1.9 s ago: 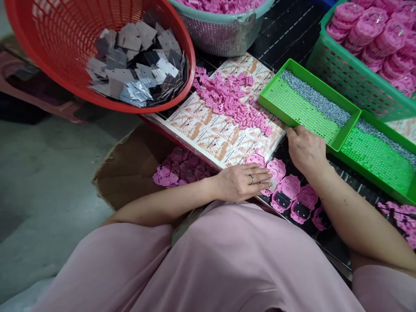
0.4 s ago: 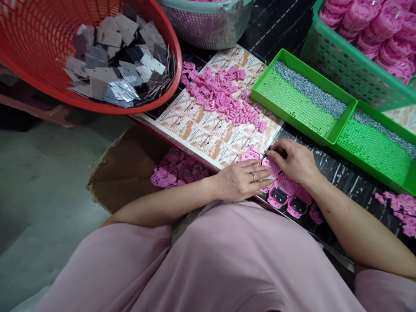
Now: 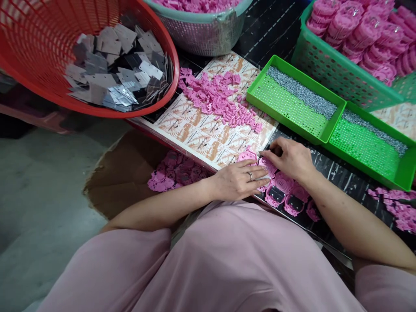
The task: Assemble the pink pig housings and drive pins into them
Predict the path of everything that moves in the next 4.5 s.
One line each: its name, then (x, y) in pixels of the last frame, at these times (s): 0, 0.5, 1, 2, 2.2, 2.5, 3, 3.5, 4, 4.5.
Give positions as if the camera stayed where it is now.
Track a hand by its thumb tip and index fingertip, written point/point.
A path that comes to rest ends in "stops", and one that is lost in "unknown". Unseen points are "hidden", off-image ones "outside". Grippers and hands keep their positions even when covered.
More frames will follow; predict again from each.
small pink plastic insert: hidden hidden hidden hidden hidden (263, 131) (271, 132) (273, 140) (275, 140) (252, 155)
right hand: (262, 153)/(272, 149) (283, 134)/(283, 135) (272, 152)/(268, 152) (263, 152)/(265, 152) (262, 155)/(272, 149) (264, 138)/(266, 130) (271, 134)/(271, 131) (284, 141)/(268, 137) (273, 143)/(272, 135) (255, 155)/(255, 152)

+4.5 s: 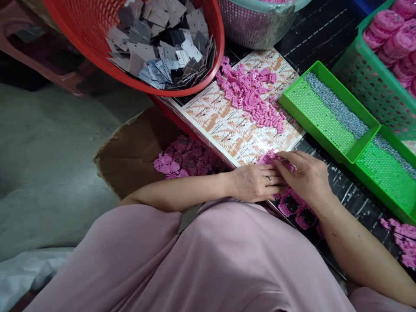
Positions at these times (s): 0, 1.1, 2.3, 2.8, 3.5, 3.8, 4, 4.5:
pink pig housing: (320, 230) (320, 230) (320, 230) (320, 230) (339, 221) (336, 214) (336, 206) (327, 211)
small pink plastic insert: hidden (281, 127) (288, 164) (286, 165) hidden hidden hidden hidden
left hand: (277, 199)/(284, 190) (276, 197)/(284, 188) (278, 197)/(284, 188) (278, 196)/(283, 188) (278, 206)/(287, 194) (288, 214)/(298, 203) (285, 205)/(295, 196) (289, 206)/(296, 194)
right hand: (277, 160)/(276, 156) (282, 128)/(284, 121) (293, 170)/(292, 166) (287, 171)/(289, 168) (301, 230)/(315, 209) (297, 221)/(310, 202) (299, 216)/(311, 196) (280, 140)/(275, 136)

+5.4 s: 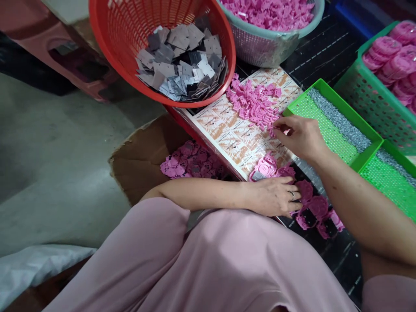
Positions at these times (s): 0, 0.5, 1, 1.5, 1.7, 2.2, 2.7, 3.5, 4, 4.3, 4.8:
small pink plastic peg: (272, 130) (315, 177) hidden hidden hidden hidden hidden hidden hidden hidden hidden
left hand: (296, 219)/(301, 206) (314, 182)/(308, 168) (311, 199)/(301, 191) (305, 207)/(299, 202) (300, 208)/(294, 205) (301, 206)/(294, 205) (300, 206)/(293, 204) (311, 226)/(317, 219) (306, 229)/(314, 219) (306, 230)/(314, 221) (261, 128)/(260, 130)
right hand: (276, 130)/(272, 128) (318, 180)/(316, 174) (323, 180)/(319, 175) (324, 182)/(320, 176) (327, 181)/(321, 177) (302, 175)/(301, 176) (309, 174)/(313, 171) (346, 197)/(343, 193) (320, 189)/(318, 189) (320, 190)/(322, 185) (345, 199)/(343, 198)

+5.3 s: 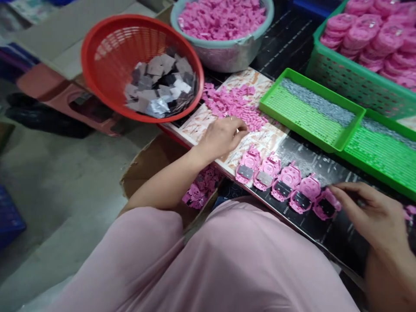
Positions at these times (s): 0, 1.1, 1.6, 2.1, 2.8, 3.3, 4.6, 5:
bunch of small pink plastic parts: hidden hidden hidden (413, 205) (369, 210) (369, 211) (372, 209) (372, 209)
small pink plastic insert: hidden hidden hidden hidden hidden hidden (354, 233) (354, 210)
left hand: (245, 134)/(244, 133) (324, 212)/(332, 210) (320, 210)/(332, 209) (320, 213)/(332, 209) (319, 216)/(331, 213) (308, 210)/(317, 206) (287, 203)/(297, 194) (288, 203)/(297, 194)
right hand: (328, 190)/(330, 187) (339, 177)/(337, 180) (324, 176)/(331, 174) (398, 205)/(392, 195) (389, 222)/(385, 214) (379, 225)/(373, 217) (362, 244)/(351, 230) (358, 223)/(356, 207)

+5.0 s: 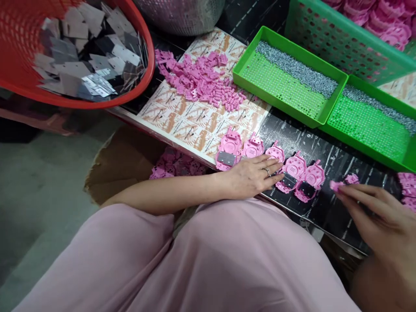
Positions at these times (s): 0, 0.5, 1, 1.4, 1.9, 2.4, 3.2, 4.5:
small pink plastic insert: (336, 185) (273, 150) (271, 149) hidden hidden hidden hidden hidden
small pink plastic insert: hidden hidden hidden hidden (339, 185) (335, 187) (294, 157) hidden
left hand: (273, 187)/(281, 176) (274, 185)/(283, 174) (274, 183)/(278, 175) (271, 182)/(280, 173) (289, 190)/(297, 180) (286, 190)/(296, 180) (287, 190)/(294, 180) (298, 190)/(310, 188)
right hand: (339, 196)/(338, 183) (282, 156)/(275, 151) (276, 157)/(276, 154) (306, 161)/(303, 150) (338, 192)/(342, 191) (336, 193)/(338, 186) (297, 166)/(297, 159) (339, 198)/(335, 190)

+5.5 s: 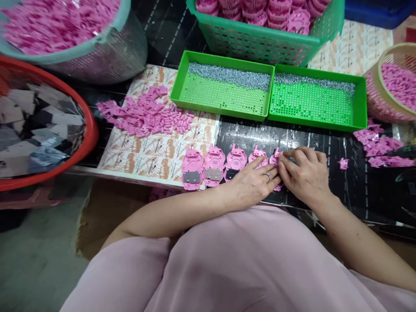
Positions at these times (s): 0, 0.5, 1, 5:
light green tray of metal pins: (222, 86) (222, 86) (222, 89) (146, 114)
grey electric screwdriver: (410, 152) (380, 133) (356, 118) (231, 97)
left hand: (274, 184)/(280, 178) (256, 181)/(265, 171) (208, 131)/(214, 117) (207, 174)/(204, 155)

